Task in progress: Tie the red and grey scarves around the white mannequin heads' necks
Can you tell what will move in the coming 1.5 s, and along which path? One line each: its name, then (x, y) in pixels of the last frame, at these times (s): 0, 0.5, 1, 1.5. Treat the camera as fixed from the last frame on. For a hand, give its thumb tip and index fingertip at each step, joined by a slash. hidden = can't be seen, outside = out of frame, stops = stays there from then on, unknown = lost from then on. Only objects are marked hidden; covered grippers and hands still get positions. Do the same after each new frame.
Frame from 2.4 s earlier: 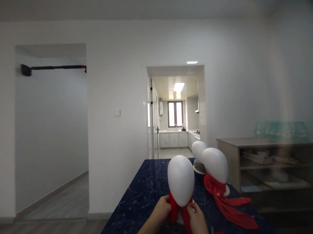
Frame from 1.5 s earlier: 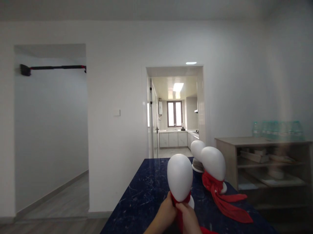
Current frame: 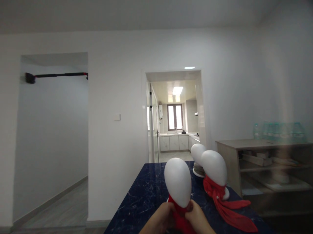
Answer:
bright red scarf: (180, 215) (178, 214) (174, 215) (168, 216)
left hand: (178, 212)/(182, 205) (170, 219)/(173, 215) (167, 208)/(170, 208) (158, 203)/(160, 203)

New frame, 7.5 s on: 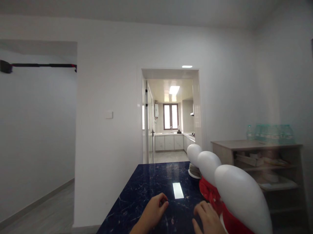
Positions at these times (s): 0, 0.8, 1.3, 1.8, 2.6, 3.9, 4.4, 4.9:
white mannequin head: (243, 198) (243, 198) (243, 198) (243, 198) (243, 198) (243, 198) (243, 198) (209, 188)
bright red scarf: (233, 224) (233, 224) (233, 224) (233, 224) (233, 224) (233, 224) (233, 224) (204, 218)
left hand: (166, 206)/(167, 206) (163, 214)/(164, 216) (164, 212)/(164, 215) (164, 212)/(164, 214) (163, 213)/(164, 215) (164, 210)/(166, 207) outside/(210, 216) (213, 221)/(199, 188)
right hand: (194, 215)/(191, 213) (185, 205)/(182, 207) stops

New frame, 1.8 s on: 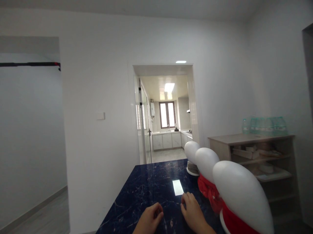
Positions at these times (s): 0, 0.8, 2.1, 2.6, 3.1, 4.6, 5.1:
white mannequin head: (242, 196) (242, 196) (242, 196) (242, 196) (208, 186) (166, 173) (168, 175)
bright red scarf: (235, 222) (235, 222) (235, 222) (235, 222) (204, 218) (169, 201) (168, 201)
left hand: (163, 214)/(163, 216) (162, 215)/(163, 217) (163, 212)/(165, 208) outside/(210, 214) (214, 222)/(198, 187) (169, 190)/(169, 196) (166, 190)/(167, 192)

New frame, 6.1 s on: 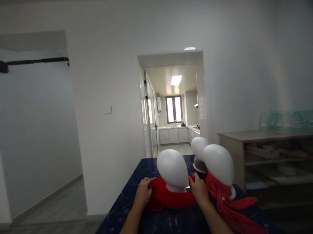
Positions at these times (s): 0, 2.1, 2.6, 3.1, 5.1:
white mannequin head: (173, 172) (133, 163) (135, 166) (140, 159) (138, 160)
bright red scarf: (166, 197) (165, 202) (164, 203) hidden (157, 185)
left hand: (150, 189)/(156, 179) (140, 170)/(133, 167) (139, 181)/(133, 173) (143, 173)/(137, 168) (162, 187)/(157, 177)
right hand: (190, 177)/(191, 179) (195, 190)/(191, 190) (194, 190)/(189, 192) unknown

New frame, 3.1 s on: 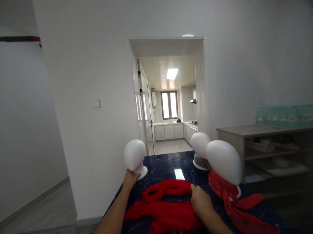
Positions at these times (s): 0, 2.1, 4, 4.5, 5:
white mannequin head: (224, 164) (224, 164) (203, 179) (209, 186) (209, 186)
bright red scarf: hidden (157, 188) outside stops
coral red scarf: (230, 197) (230, 197) (209, 214) (212, 216) (200, 215)
left hand: (139, 173)/(132, 169) (162, 189)/(155, 177) (204, 207)/(201, 204) (204, 213)/(204, 207) (172, 190)/(171, 190)

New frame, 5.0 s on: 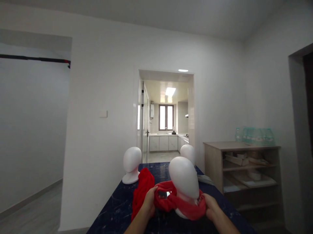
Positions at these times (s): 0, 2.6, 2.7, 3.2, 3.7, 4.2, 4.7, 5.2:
white mannequin head: (184, 183) (132, 179) (124, 179) (123, 179) stops
white mannequin head: (188, 153) (188, 153) (188, 153) (188, 153) (188, 153) (188, 153) (178, 161) (181, 169)
coral red scarf: (179, 204) (157, 184) stops
grey scarf: (203, 179) (203, 179) (203, 179) (203, 179) (203, 179) (191, 171) (190, 178) (190, 192)
left hand: (161, 188)/(160, 188) (139, 192)/(134, 190) (131, 191)/(126, 191) unknown

